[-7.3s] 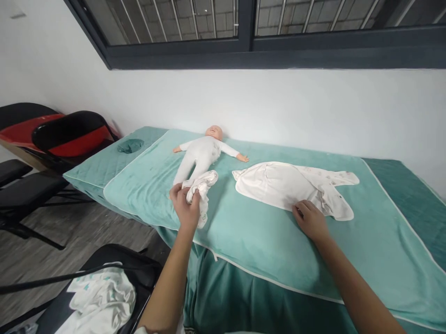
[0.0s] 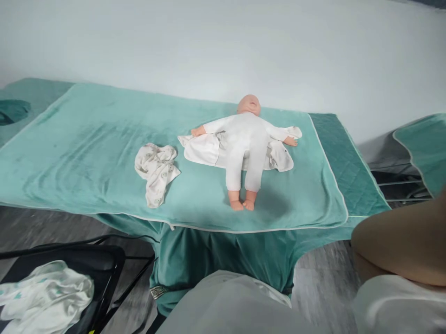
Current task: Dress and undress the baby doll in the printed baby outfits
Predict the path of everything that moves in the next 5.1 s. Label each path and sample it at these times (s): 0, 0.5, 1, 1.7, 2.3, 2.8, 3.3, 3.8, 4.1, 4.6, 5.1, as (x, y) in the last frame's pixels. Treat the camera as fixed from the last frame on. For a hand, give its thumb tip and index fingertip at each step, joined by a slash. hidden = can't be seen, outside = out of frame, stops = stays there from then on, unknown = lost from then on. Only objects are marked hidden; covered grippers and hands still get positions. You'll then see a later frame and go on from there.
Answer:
baby doll with white cloth body: (247, 138) (247, 138) (247, 138) (250, 144) (253, 145) (252, 148) (246, 145) (246, 147) (242, 144) (238, 149) (237, 150)
printed white baby shirt: (226, 150) (226, 150) (226, 150) (239, 153) (244, 149) (255, 147) (241, 147) (245, 146) (245, 145) (246, 145) (229, 148)

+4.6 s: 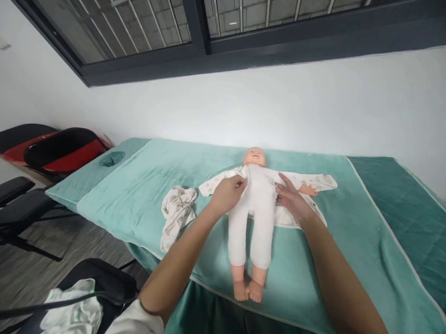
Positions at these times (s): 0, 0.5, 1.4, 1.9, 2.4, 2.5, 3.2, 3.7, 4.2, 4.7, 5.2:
baby doll with white cloth body: (256, 197) (254, 197) (254, 197) (254, 197) (254, 197) (254, 197) (247, 193) (246, 194) (243, 192) (251, 197) (251, 197)
printed white baby shirt: (263, 194) (248, 192) (245, 190) (247, 191) (255, 195) (264, 195) (273, 196) (271, 198) (273, 196) (263, 186) (256, 185)
left hand: (245, 186)/(248, 191) (210, 196)/(210, 184) (200, 194)/(201, 181) (201, 194)/(202, 180) (213, 187)/(217, 174) (242, 181)/(250, 172) (292, 183)/(298, 179) (279, 178)/(288, 174) (274, 178)/(278, 173) (258, 167)/(262, 167) (250, 171)/(252, 169)
right hand: (277, 189)/(277, 174) (277, 187)/(278, 177) (247, 170)/(246, 167) (276, 174)/(275, 171) (308, 182)/(305, 184) (308, 182)/(307, 182) (328, 178)/(329, 175) (306, 186)/(313, 192) (330, 178)/(326, 187) (282, 214)/(273, 200) (274, 206)/(277, 212)

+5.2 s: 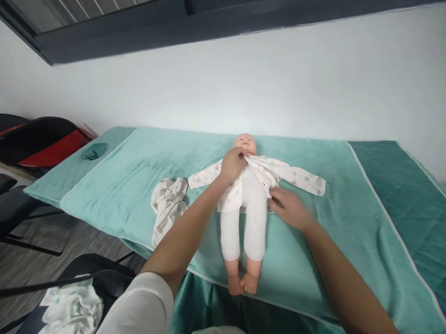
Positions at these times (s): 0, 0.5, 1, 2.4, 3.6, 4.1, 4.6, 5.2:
baby doll with white cloth body: (245, 187) (245, 187) (245, 187) (245, 187) (243, 188) (248, 169) (244, 172) (245, 172)
printed white baby shirt: (251, 176) (252, 182) (253, 179) (252, 178) (242, 181) (249, 163) (245, 165) (247, 166)
left hand: (245, 160)/(247, 158) (238, 159)/(244, 156) (256, 190)/(247, 198) (243, 156)/(240, 160) (225, 181)/(229, 175) (229, 163)/(233, 158) (216, 162)/(218, 163) (198, 161)/(199, 162)
right hand: (271, 198)/(274, 204) (295, 180)/(293, 183) (313, 182)/(320, 185) (269, 220)/(270, 210) unknown

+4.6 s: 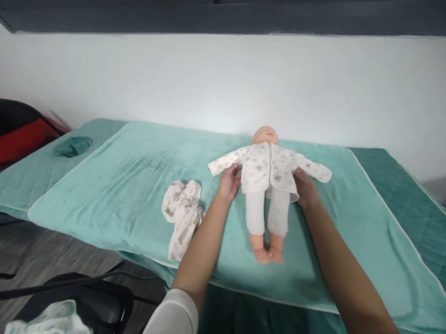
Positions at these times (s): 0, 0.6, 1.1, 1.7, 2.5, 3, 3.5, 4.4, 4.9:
printed white baby pants: (183, 212) (183, 212) (183, 212) (183, 212) (183, 212) (183, 212) (183, 212) (174, 229) outside
left hand: (236, 163)/(236, 165) (214, 162)/(214, 163) (212, 162)/(207, 167) (215, 171)/(210, 167) (214, 185)/(210, 179) (214, 184)/(211, 178) (215, 203)/(218, 195) (159, 205)/(160, 191) (235, 266)/(234, 212)
right hand: (295, 171)/(294, 168) (305, 172)/(308, 168) (306, 172)/(308, 168) (323, 183)/(332, 179) unknown

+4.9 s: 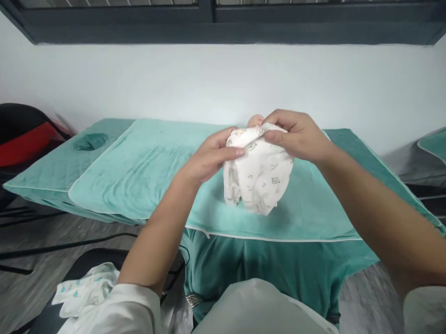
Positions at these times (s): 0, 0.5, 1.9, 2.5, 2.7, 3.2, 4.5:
printed white baby pants: (258, 168) (245, 188) (270, 206) (273, 207) (269, 203) (264, 181) (261, 175)
left hand: (245, 149)/(241, 139) (247, 164)/(247, 164) (264, 195)/(266, 194) (285, 192)/(282, 188) (282, 189)/(280, 185) (269, 160)/(269, 159) (260, 158)/(257, 156)
right hand: (264, 133)/(263, 137) (253, 179)/(253, 181) (275, 197)/(274, 199) (283, 192)/(278, 190) (286, 189)/(284, 187) (283, 165)/(283, 165) (267, 149)/(269, 156)

